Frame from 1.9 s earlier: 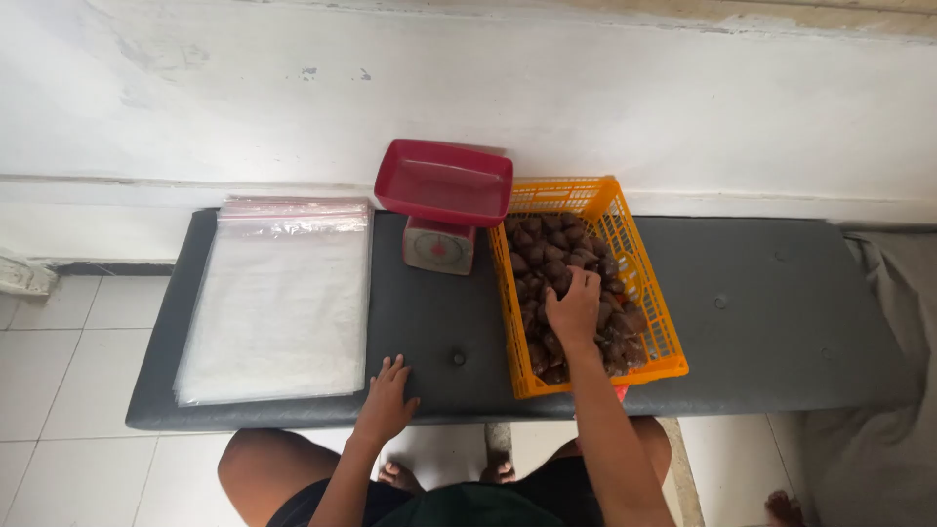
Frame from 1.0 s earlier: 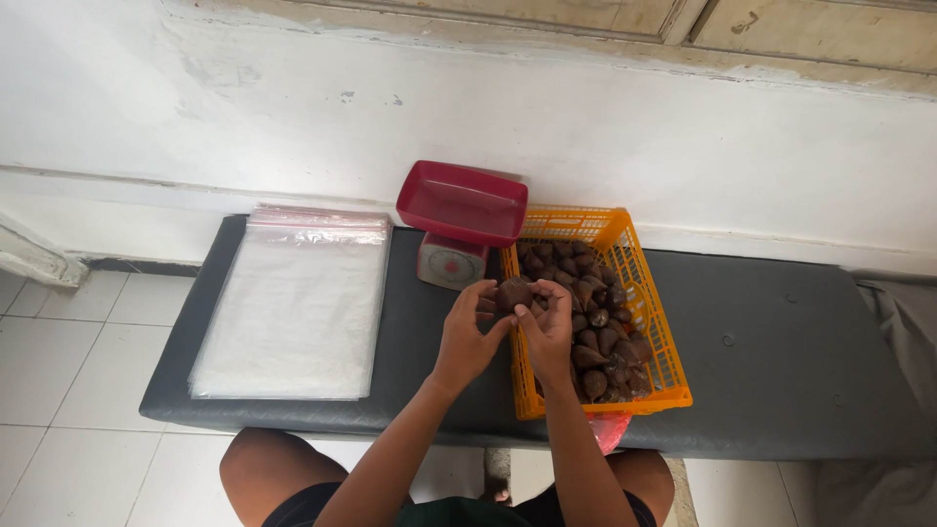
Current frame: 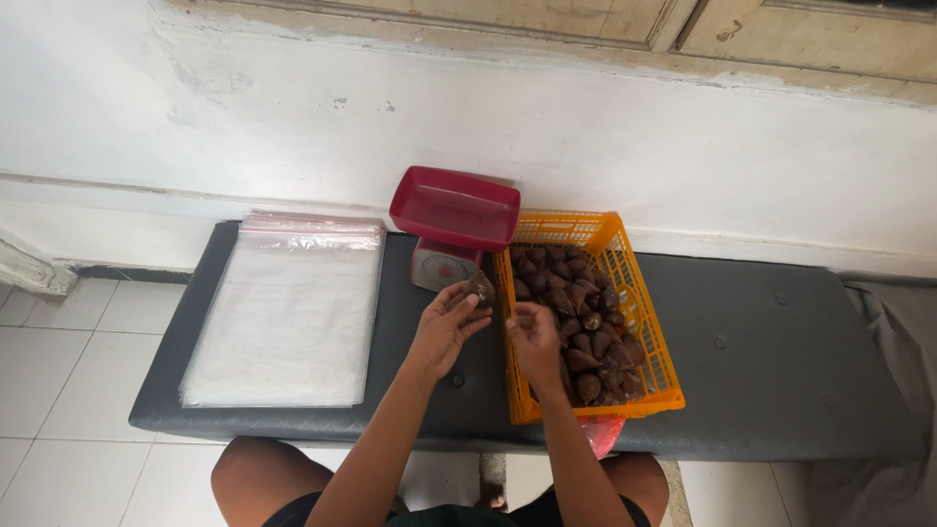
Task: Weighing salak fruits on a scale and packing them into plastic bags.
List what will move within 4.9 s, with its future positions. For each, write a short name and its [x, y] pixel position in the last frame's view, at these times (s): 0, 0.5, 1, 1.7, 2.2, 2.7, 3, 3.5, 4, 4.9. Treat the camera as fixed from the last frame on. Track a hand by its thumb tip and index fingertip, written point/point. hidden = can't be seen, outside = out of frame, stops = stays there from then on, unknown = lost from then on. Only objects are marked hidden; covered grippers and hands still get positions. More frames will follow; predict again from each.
brown salak fruit: [480, 291] [439, 199] [440, 205] stops
brown salak fruit: hidden hidden hidden hidden hidden [563, 295] [559, 274] [517, 235] [469, 210] [459, 206]
left hand: [473, 299]/[472, 283] [448, 210]/[432, 187] [443, 214]/[445, 201] [428, 342]/[433, 339] [411, 372]/[410, 354] [383, 395]/[387, 381] [381, 389]/[386, 377] [374, 395]/[382, 384] [349, 435]/[357, 420] [400, 408]/[410, 399]
right hand: [511, 318]/[518, 308] [490, 337]/[489, 330] [490, 337]/[488, 331] [504, 329]/[503, 320] [553, 310]/[560, 283] [556, 305]/[567, 287] [571, 273]/[567, 254] [517, 238]/[527, 230] [468, 220]/[474, 202] [572, 296]/[582, 275]

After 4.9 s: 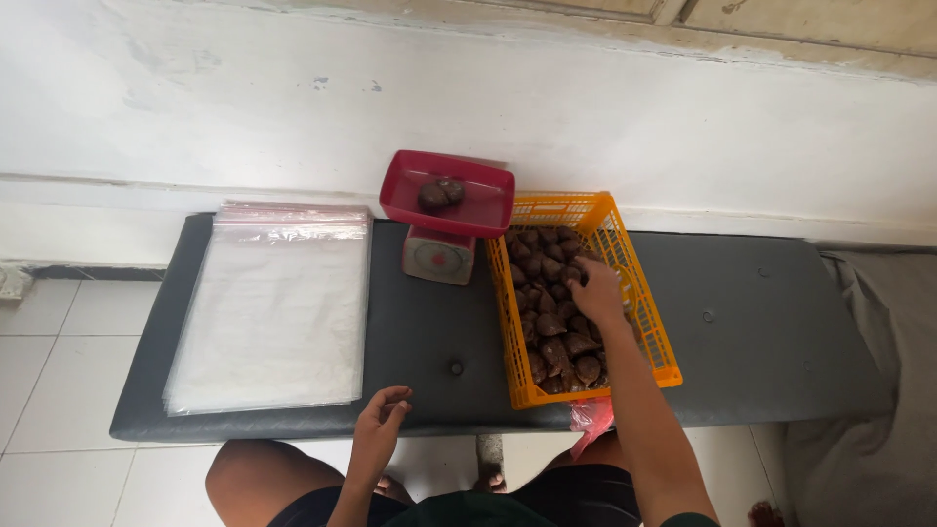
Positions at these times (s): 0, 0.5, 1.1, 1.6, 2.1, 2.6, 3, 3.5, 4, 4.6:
brown salak fruit: hidden hidden hidden [590, 305] [584, 272] [490, 205] [470, 204] stops
left hand: [403, 404]/[412, 393] [408, 410]/[417, 398] [414, 407]/[422, 395] [409, 405]/[418, 394] [411, 404]/[420, 393] [386, 413]/[396, 401] [365, 426]/[373, 412] [379, 419]/[388, 406] [415, 401]/[425, 391] [429, 406]/[438, 397]
right hand: [568, 279]/[577, 257] [564, 274]/[573, 261] [611, 300]/[596, 283] [602, 307]/[592, 296] [593, 275]/[592, 266] [491, 210]/[482, 194] [476, 207]/[466, 205] [564, 215]/[558, 205] [567, 298]/[566, 291] [542, 333]/[543, 310]

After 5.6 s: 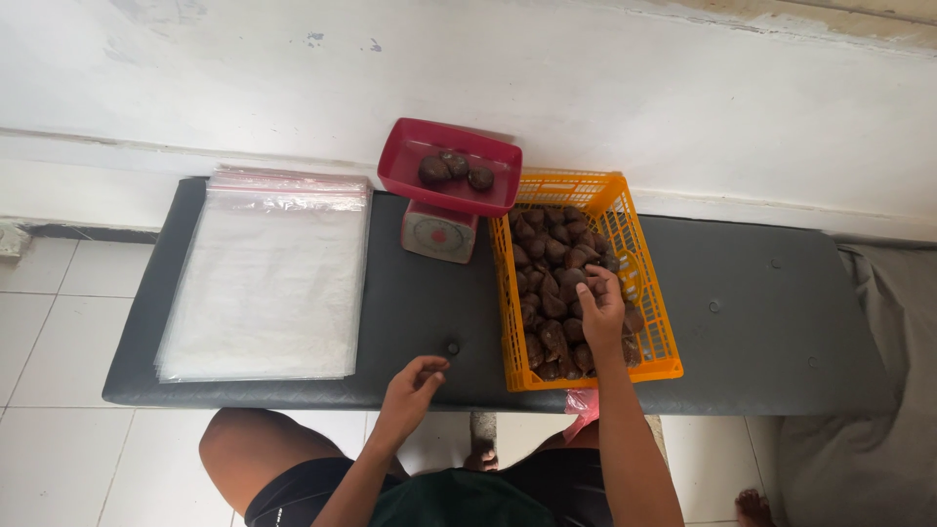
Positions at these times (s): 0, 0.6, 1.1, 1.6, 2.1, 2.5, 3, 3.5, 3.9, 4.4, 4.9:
brown salak fruit: [575, 283] [503, 305] [484, 297] [413, 206] [425, 198] [433, 192] [441, 186] stops
brown salak fruit: hidden hidden hidden hidden hidden hidden hidden hidden hidden [577, 235] [571, 214]
left hand: [439, 374]/[448, 365] [512, 334]/[493, 286] [483, 317]/[469, 283] [428, 214]/[415, 189] [453, 189]/[450, 173] [437, 181]/[427, 173] [437, 222]/[436, 210] [419, 366]/[416, 336] stops
right hand: [583, 285]/[588, 272] [528, 306]/[498, 301] [509, 303]/[486, 303] [490, 316]/[487, 316] [489, 316]/[485, 315] [488, 316]/[482, 315] [491, 316]/[485, 316] [492, 318]/[486, 317] [539, 282]/[537, 277] [556, 262]/[564, 237] [563, 222]/[574, 208]

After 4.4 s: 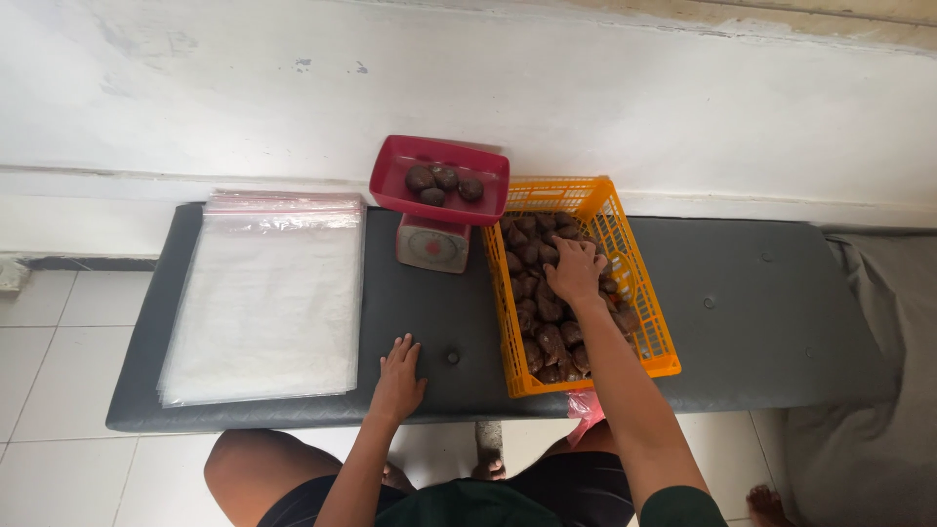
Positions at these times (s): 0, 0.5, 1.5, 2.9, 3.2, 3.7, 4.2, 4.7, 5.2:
brown salak fruit: [568, 237] [561, 216] [460, 202] stops
clear plastic zip bag: [269, 297] [269, 297] [269, 297] [269, 297] [242, 314] [225, 310] [293, 312] [321, 336] [317, 338]
left hand: [422, 381]/[418, 347] [422, 380]/[416, 346] [423, 380]/[416, 346] [310, 345]/[309, 342] [220, 314]/[236, 301] [192, 277]/[228, 267] [351, 320]/[339, 283] [340, 404]/[339, 394] [340, 408]/[344, 404]
right hand: [549, 264]/[556, 240] [553, 225]/[563, 210] [470, 206]/[461, 200] [471, 309]/[472, 311] [464, 314]/[464, 302] [359, 351]/[357, 351] [388, 349]/[392, 350] [386, 365]/[393, 367] [380, 378]/[402, 337]

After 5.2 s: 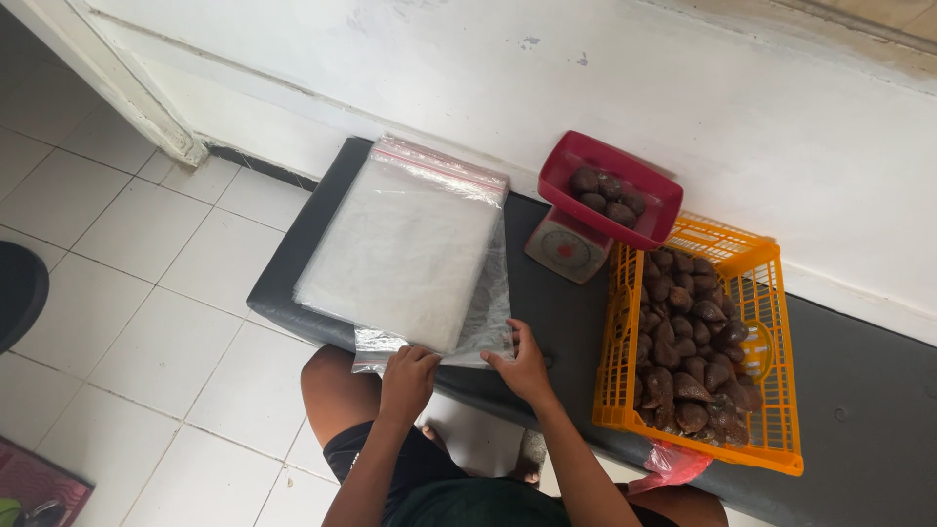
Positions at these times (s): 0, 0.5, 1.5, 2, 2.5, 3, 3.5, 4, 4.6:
clear plastic zip bag: [435, 293] [439, 289] [459, 272] [458, 272] [460, 295] [462, 285] [458, 275] [460, 273] [463, 289]
left hand: [436, 363]/[439, 361] [446, 356]/[449, 353] [395, 344]/[394, 339] [397, 333]/[401, 334] [392, 344]/[393, 342] [401, 345]/[393, 322] [367, 327]/[366, 318] [377, 333]/[372, 327] [390, 337]/[385, 332]
right hand: [484, 351]/[512, 321] [495, 357]/[494, 348] [529, 333]/[531, 325] [538, 318]/[540, 302] [548, 323]/[554, 306] [548, 321]/[545, 306] [550, 321]/[552, 314] [549, 318]/[551, 312] [544, 326]/[551, 301]

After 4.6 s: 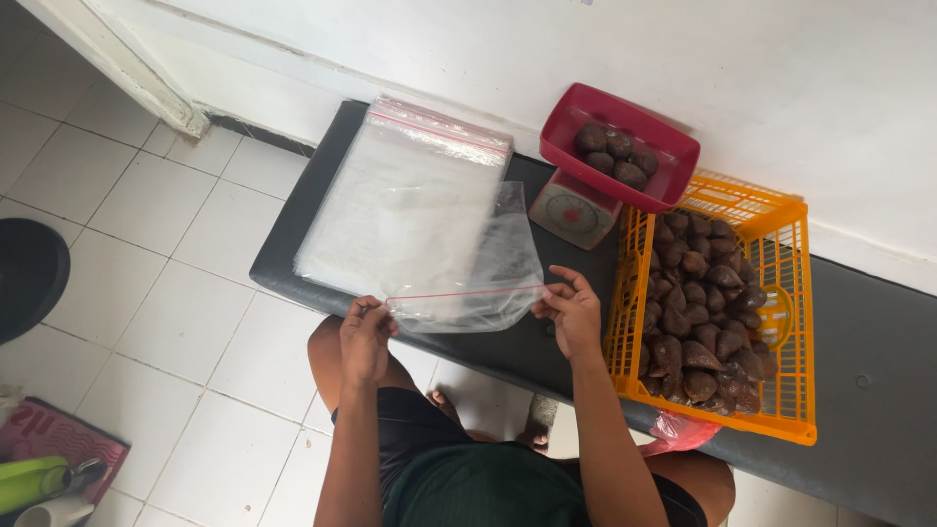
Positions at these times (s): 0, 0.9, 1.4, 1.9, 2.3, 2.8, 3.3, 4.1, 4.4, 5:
clear plastic zip bag: [460, 258] [461, 247] [460, 248] [458, 246] [468, 257] [459, 260] [460, 257] [465, 261] [472, 257] [479, 265]
left hand: [385, 308]/[380, 303] [368, 300]/[357, 291] [368, 290]/[353, 300] [372, 303]/[370, 294] [394, 305]/[384, 303] [375, 305]/[357, 293] [375, 301]/[341, 293] [387, 295]/[403, 274] [376, 290]/[405, 275] [379, 289]/[364, 277]
right hand: [544, 294]/[551, 268] [554, 288]/[550, 273] [558, 284]/[559, 274] [552, 295]/[552, 274] [558, 289]/[562, 269] [546, 299]/[554, 273] [555, 285]/[560, 270] [552, 283]/[545, 275] [562, 280]/[559, 283] [580, 285]/[596, 274]

